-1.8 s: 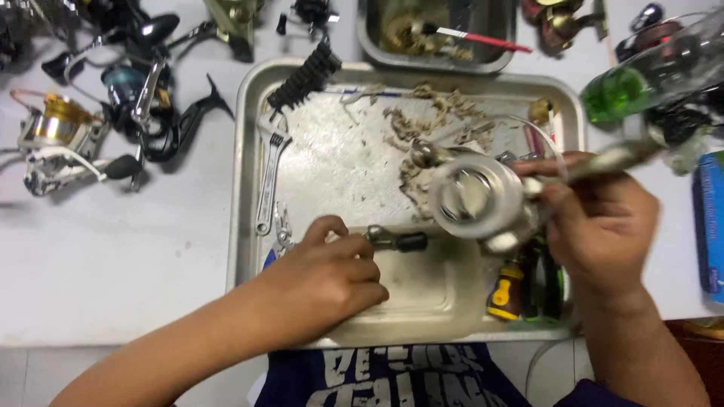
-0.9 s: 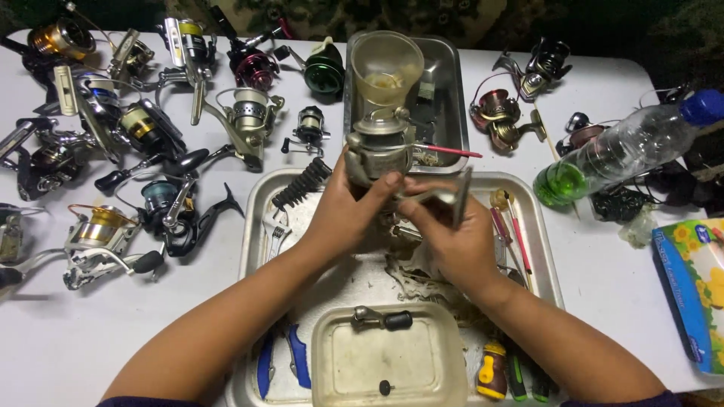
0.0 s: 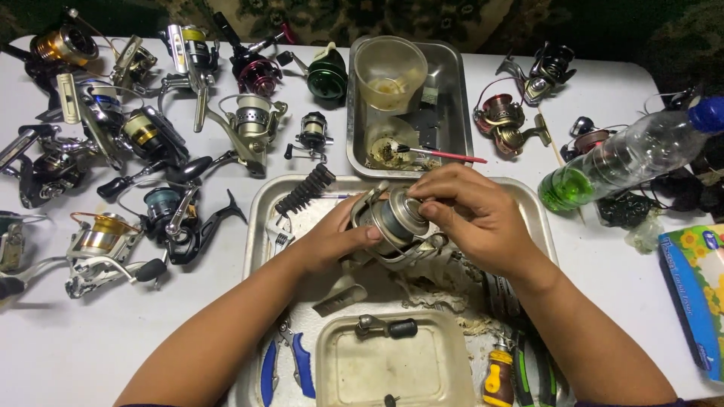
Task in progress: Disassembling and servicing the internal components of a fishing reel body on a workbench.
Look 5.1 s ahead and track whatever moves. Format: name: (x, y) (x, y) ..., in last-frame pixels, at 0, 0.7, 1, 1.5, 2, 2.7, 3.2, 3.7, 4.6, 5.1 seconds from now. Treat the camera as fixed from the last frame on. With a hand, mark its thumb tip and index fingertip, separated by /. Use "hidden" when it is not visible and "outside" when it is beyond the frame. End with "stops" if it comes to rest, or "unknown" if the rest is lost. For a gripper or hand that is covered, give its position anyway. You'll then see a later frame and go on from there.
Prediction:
silver spinning fishing reel: (387, 228) (381, 227) (382, 228) (383, 227) (383, 217) (384, 212) (391, 214) (387, 218) (387, 218) (390, 224)
round silver drag knob: (414, 210) (411, 209) (410, 208) (408, 207) (406, 195) (405, 191) (415, 191) (411, 195) (412, 197) (419, 206)
left hand: (381, 235)/(398, 212) (382, 224)/(396, 210) (386, 232)/(396, 212) (386, 229)/(396, 209) (375, 221)/(391, 216) (385, 215)/(392, 201) (391, 224)/(397, 205) (382, 219)/(393, 209) (382, 222)/(393, 211) (389, 230)/(396, 213)
right hand: (422, 206)/(411, 195) (419, 209)/(412, 200) (423, 205)/(422, 192) (418, 203)/(413, 192) (414, 196)/(406, 187) (419, 199)/(404, 194) (427, 180)/(417, 175) (422, 197)/(412, 193) (426, 197)/(419, 181) (428, 197)/(415, 192)

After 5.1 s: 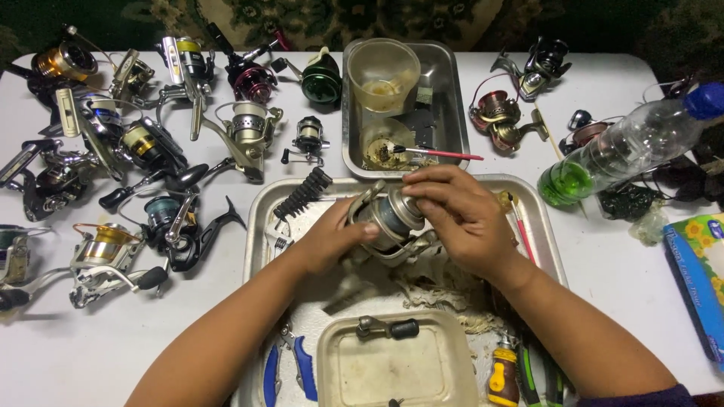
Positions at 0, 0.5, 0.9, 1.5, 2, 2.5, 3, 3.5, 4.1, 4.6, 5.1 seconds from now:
left hand: (384, 230)/(392, 214) (376, 224)/(389, 215) (376, 232)/(396, 220) (380, 226)/(396, 219) (375, 222)/(390, 221) (374, 224)/(388, 222) (382, 217)/(390, 213) (392, 238)/(393, 221) (384, 224)/(396, 217) (376, 213)/(395, 208) (393, 230)/(391, 212)
right hand: (420, 196)/(407, 191) (416, 201)/(412, 190) (420, 196)/(420, 185) (423, 190)/(413, 180) (422, 196)/(416, 191) (416, 205)/(402, 201) (416, 198)/(410, 185) (416, 186)/(414, 182) (424, 192)/(420, 178) (424, 200)/(414, 200) (423, 192)/(417, 178)

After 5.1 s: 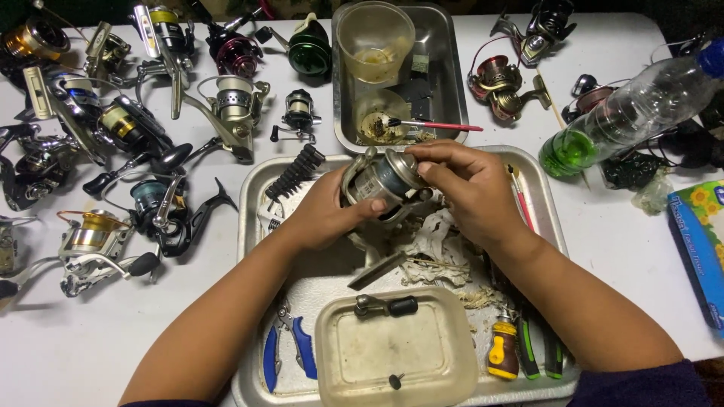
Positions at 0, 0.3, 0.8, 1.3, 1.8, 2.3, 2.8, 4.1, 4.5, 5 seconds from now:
silver spinning fishing reel: (382, 190) (381, 191) (381, 192) (386, 203) (380, 192) (380, 190) (373, 191) (365, 189) (346, 179) (324, 195)
round silver drag knob: (409, 164) (410, 165) (410, 166) (422, 185) (417, 172) (453, 143) (450, 152) (434, 185) (454, 154) (424, 199)
left hand: (388, 205)/(386, 186) (391, 210)/(387, 184) (386, 205)/(390, 186) (396, 221)/(395, 198) (397, 221)/(383, 176) (395, 221)/(380, 174) (383, 223)/(378, 174) (372, 225)/(349, 140) (333, 176)/(336, 151) (366, 227)/(282, 174)
right hand: (419, 164)/(412, 150) (420, 164)/(411, 148) (426, 160)/(418, 154) (428, 159)/(417, 149) (426, 168)/(423, 164) (469, 140)/(458, 141) (466, 148)/(446, 146) (443, 181)/(421, 186) (468, 148)/(457, 148) (440, 150)/(396, 183)

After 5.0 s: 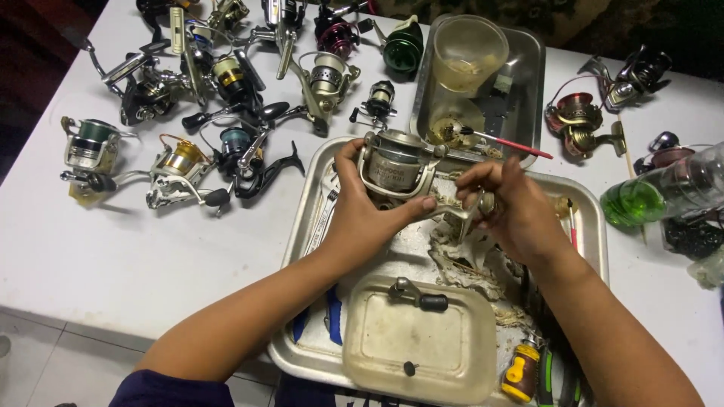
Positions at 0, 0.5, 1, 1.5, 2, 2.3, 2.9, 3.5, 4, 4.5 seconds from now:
silver spinning fishing reel: (398, 175) (405, 170) (410, 170) (419, 173) (425, 180) (424, 181) (423, 180) (424, 180) (423, 184) (422, 191)
left hand: (439, 208)/(368, 147) (432, 201)/(373, 138) (432, 201)/(378, 138) (420, 173)/(387, 141) (397, 172)/(411, 175) (390, 169)/(406, 171) (398, 181)/(406, 173) (407, 186)/(394, 152) (409, 180)/(403, 145) (371, 164)/(402, 146)
right hand: (518, 161)/(461, 184) (466, 175)/(445, 186) (475, 173)/(455, 186) (490, 180)/(469, 198) (508, 180)/(481, 197) (508, 182)/(482, 200) (508, 178)/(482, 199) (512, 178)/(484, 198) (510, 180)/(483, 200) (511, 178)/(487, 195)

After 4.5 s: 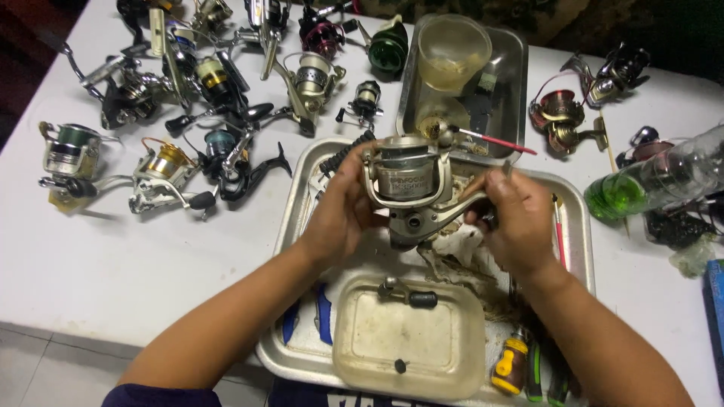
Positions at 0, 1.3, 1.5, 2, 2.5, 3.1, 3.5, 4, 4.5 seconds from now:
silver spinning fishing reel: (408, 188) (401, 317) (406, 299) stops
round silver drag knob: hidden hidden (493, 177) (458, 140) (453, 138) (453, 145) (452, 148) (450, 146) (448, 160)
left hand: (356, 162)/(386, 143) (422, 149)/(436, 142) (447, 122)/(456, 103) (448, 164)/(460, 126) (448, 149)/(459, 127) (451, 156)/(458, 135) (443, 160)/(457, 137) (441, 153)/(457, 132) (437, 159)/(457, 158)
right hand: (494, 173)/(472, 191) (452, 262)/(450, 258) (499, 192)/(479, 163) (460, 147)/(472, 110) (462, 152)/(463, 127) (459, 160)/(464, 144) (458, 160)/(463, 141) (460, 163)/(468, 140) (461, 171)/(455, 142)

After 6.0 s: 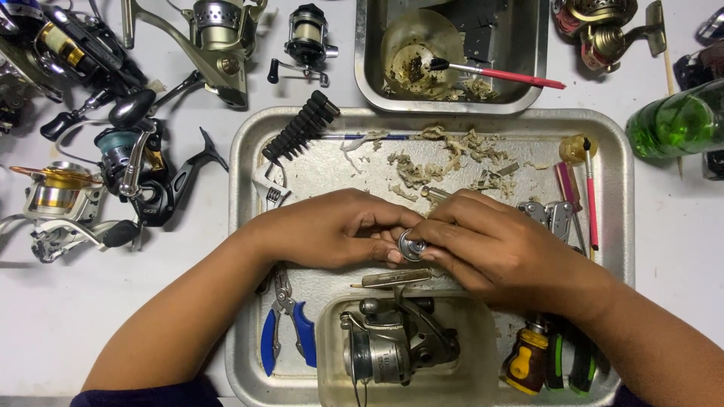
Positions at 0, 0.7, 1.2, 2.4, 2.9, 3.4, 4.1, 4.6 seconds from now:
round silver drag knob: (413, 245) (411, 239) (411, 233) (413, 228) (412, 231) (410, 228) (413, 228) (413, 221)
left hand: (401, 262)/(433, 236) (402, 264)/(415, 236) (403, 259)/(429, 225) (404, 251)/(427, 212) (404, 256)/(430, 223) (403, 255)/(420, 220) (406, 253)/(420, 220) (405, 240)/(429, 201)
right hand: (425, 253)/(413, 232) (423, 247)/(412, 227) (426, 240)/(415, 221) (427, 237)/(419, 215) (428, 239)/(417, 220) (424, 243)/(422, 212) (421, 241)/(425, 219) (420, 236)/(418, 212)

